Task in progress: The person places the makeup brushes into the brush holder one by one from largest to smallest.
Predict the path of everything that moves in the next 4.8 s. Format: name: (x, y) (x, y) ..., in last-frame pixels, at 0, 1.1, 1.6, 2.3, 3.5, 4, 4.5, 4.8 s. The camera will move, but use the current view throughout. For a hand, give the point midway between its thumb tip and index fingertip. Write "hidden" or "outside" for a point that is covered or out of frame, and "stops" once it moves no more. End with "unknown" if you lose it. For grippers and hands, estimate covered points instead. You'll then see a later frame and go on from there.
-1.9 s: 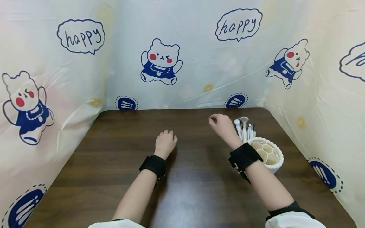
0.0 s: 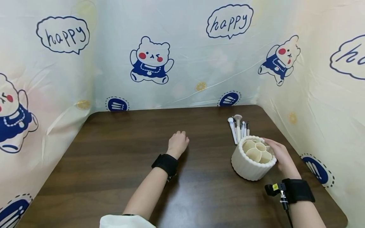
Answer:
white ribbed brush holder: (254, 158) (251, 156) (253, 154) (253, 151) stops
left hand: (181, 137) (221, 140) (228, 139) (233, 139) (235, 139) (235, 140) (232, 141) (233, 142)

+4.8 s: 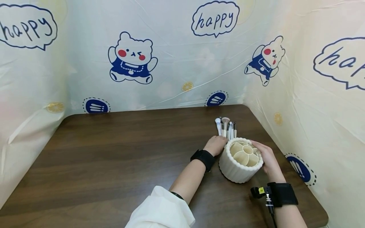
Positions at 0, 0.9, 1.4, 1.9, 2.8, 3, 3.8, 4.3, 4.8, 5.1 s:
large fluffy cream-handled makeup brush: (225, 130) (224, 132) (223, 134) (223, 136) (223, 136) (223, 136) (221, 139) (222, 136) stops
left hand: (220, 144) (217, 147) (216, 149) (215, 151) (220, 146) (218, 146) (217, 149) (219, 141) stops

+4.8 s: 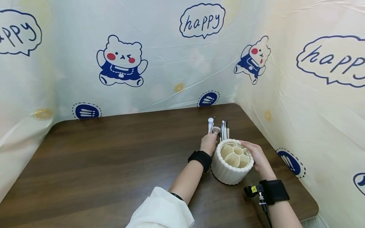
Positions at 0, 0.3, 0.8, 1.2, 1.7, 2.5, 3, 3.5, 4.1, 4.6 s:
white ribbed brush holder: (232, 161) (232, 161) (232, 162) (232, 162) (232, 162) (228, 166) (222, 168) (212, 168) (196, 168) (185, 167)
large fluffy cream-handled makeup brush: (216, 134) (216, 135) (216, 136) (216, 136) (209, 135) (182, 133) (173, 135) (160, 136) (148, 130) (155, 126)
left hand: (212, 140) (210, 141) (210, 143) (209, 144) (203, 139) (178, 133) (168, 135) (155, 135) (143, 128) (149, 125)
right hand: (236, 142) (237, 142) (236, 142) (235, 142) (235, 142) (232, 145) (226, 147) (218, 147) (202, 146) (191, 147)

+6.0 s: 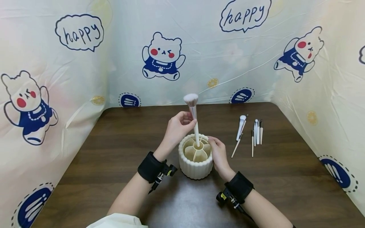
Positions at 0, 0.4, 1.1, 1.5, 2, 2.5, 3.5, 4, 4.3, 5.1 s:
large fluffy cream-handled makeup brush: (194, 119) (197, 124) (200, 131) (200, 134) (199, 136) (199, 139) (202, 142) stops
left hand: (190, 119) (192, 126) (194, 137) (194, 140) (192, 144) (191, 145) (184, 133) (183, 136) (182, 138) (180, 137)
right hand: (203, 138) (203, 138) (203, 138) (203, 138) (203, 138) (203, 138) (203, 138) (212, 126) (225, 112) (241, 102)

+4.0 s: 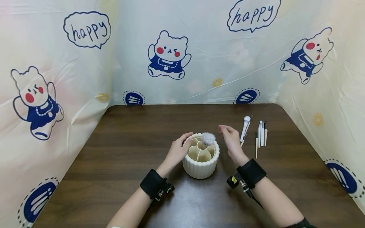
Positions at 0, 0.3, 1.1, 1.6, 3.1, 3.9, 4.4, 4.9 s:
medium white makeup brush: (245, 128) (245, 128) (245, 128) (245, 128) (244, 126) (250, 100) (248, 89) (235, 95)
right hand: (216, 127) (230, 113) (246, 103) (243, 118) (242, 125) (244, 101) (242, 88) (228, 97)

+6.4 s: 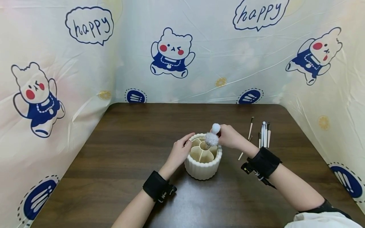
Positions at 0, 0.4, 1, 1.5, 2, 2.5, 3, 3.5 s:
right hand: (207, 139) (207, 139) (206, 141) (207, 140) (207, 141) (211, 143) (213, 131) (235, 97)

